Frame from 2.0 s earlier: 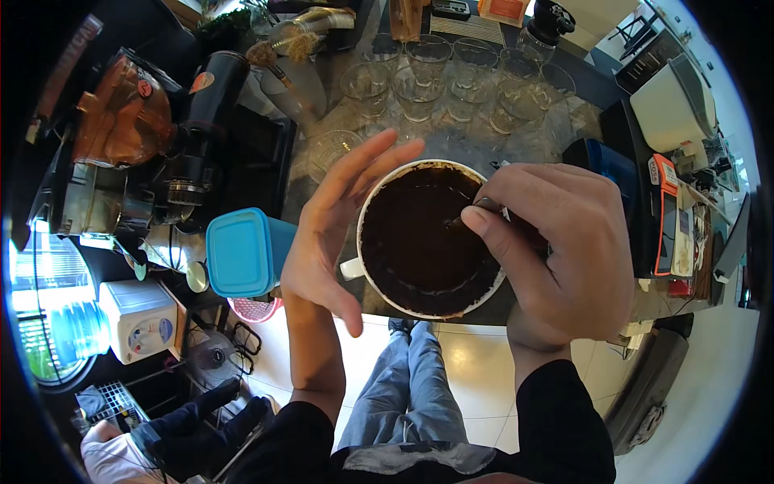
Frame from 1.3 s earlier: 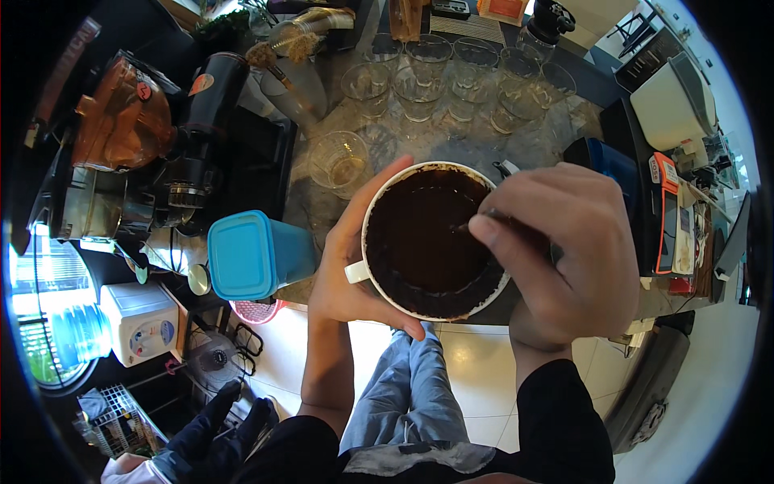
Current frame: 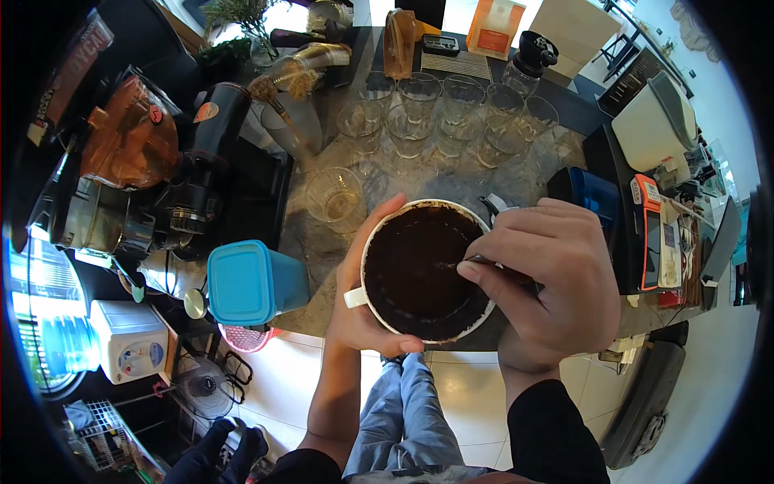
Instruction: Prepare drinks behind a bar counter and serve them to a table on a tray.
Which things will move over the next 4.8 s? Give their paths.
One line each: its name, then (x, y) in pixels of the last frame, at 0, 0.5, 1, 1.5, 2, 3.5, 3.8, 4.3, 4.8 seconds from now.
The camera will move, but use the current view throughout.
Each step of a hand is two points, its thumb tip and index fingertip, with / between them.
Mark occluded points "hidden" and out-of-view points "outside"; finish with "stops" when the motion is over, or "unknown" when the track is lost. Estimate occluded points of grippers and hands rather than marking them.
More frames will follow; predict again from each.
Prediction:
metal spoon: (469, 260) (468, 276) (471, 259) (469, 261) (473, 264) (481, 261) (494, 256) (500, 246) (487, 264)
right hand: (475, 271)/(487, 260) (472, 284)/(487, 265) (469, 273)/(486, 250) (466, 276)/(485, 255) (473, 281)/(492, 257) (475, 289)/(493, 263) (494, 253)/(512, 232) (503, 263)/(515, 244) (492, 278)/(507, 267)

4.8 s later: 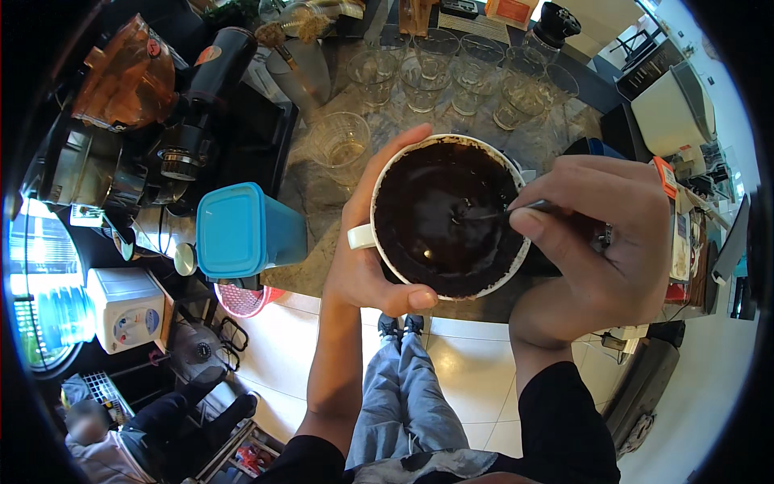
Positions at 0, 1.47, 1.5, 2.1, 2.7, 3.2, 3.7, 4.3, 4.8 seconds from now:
metal spoon: (513, 211) (504, 210) (507, 216) (509, 218) (507, 235) (519, 251) (499, 249) (494, 233) (492, 218)
right hand: (517, 228)/(535, 214) (502, 237)/(524, 205) (501, 231)/(526, 200) (508, 229)/(511, 215) (515, 242)/(519, 229) (521, 263)/(525, 254) (509, 258)/(510, 245) (501, 238)/(500, 227) (499, 225)/(499, 212)

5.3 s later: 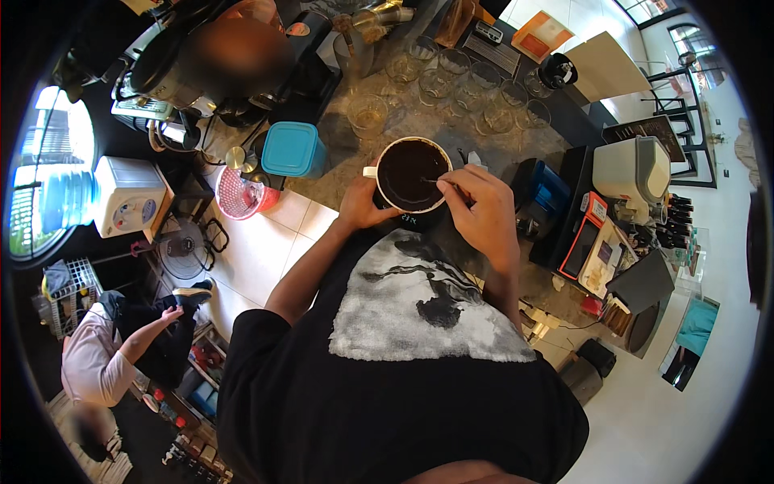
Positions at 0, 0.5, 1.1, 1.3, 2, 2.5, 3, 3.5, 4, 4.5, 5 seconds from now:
metal spoon: (440, 183) (444, 184) (443, 183) (445, 179) (441, 200) (446, 205) (443, 193) (449, 179) (457, 170) (456, 164) (421, 137)
right hand: (444, 185)/(447, 182) (447, 187)/(449, 183) (447, 186)/(451, 181) (450, 181)/(454, 179) (451, 203)/(455, 203) (459, 207)/(463, 206) (458, 193)/(460, 194) (451, 179)/(455, 180) (465, 173)/(468, 174) (464, 170)/(467, 163) (425, 125)/(432, 121)

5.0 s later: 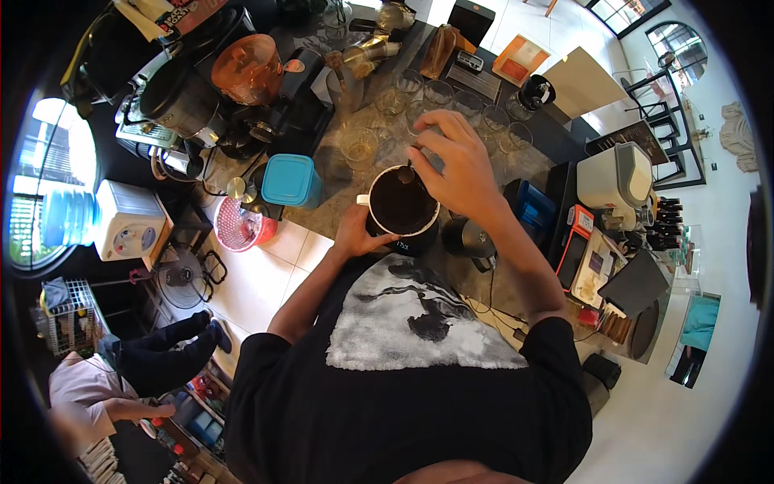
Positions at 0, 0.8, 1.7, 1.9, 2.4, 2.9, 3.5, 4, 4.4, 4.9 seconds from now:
metal spoon: (411, 163) (373, 162) (380, 169) (376, 183) (384, 184) (395, 194) (403, 191) (396, 183) (394, 210) (395, 203)
left hand: (395, 239)/(385, 207) (400, 238)/(383, 185) (404, 216)/(395, 176) (402, 215)/(393, 178) (399, 210)/(392, 179) (403, 213)/(402, 189) stops
right hand: (414, 152)/(421, 148) (359, 168)/(366, 161) (375, 174)/(378, 168) (370, 190)/(370, 183) (386, 192)/(383, 181) (404, 198)/(401, 190) (408, 188)/(408, 182) (404, 184)/(402, 175) (401, 221)/(401, 211) (399, 208)/(401, 202)

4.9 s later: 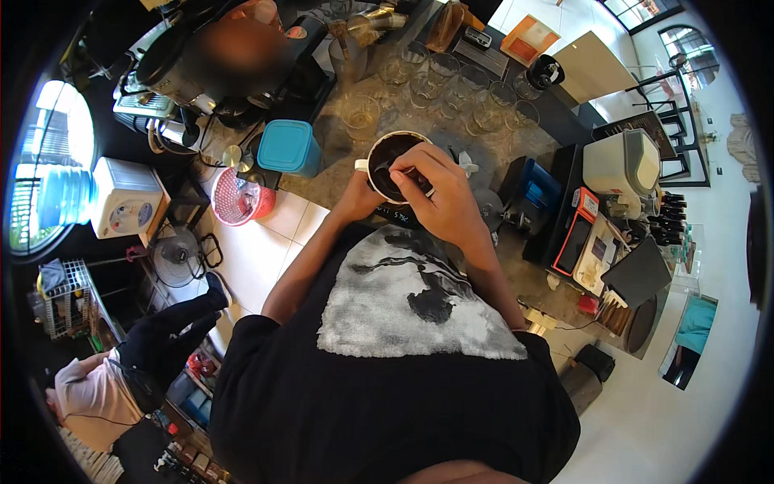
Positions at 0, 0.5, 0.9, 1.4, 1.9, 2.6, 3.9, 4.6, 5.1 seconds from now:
metal spoon: (394, 169) (393, 170) (395, 172) (398, 184) (401, 188) (402, 180) (421, 196) stops
right hand: (398, 175)/(401, 169) (400, 178)/(400, 171) (403, 178)/(402, 171) (408, 191)/(407, 184) (408, 199)/(408, 190) (408, 192)/(410, 184) (435, 214)/(429, 201) stops

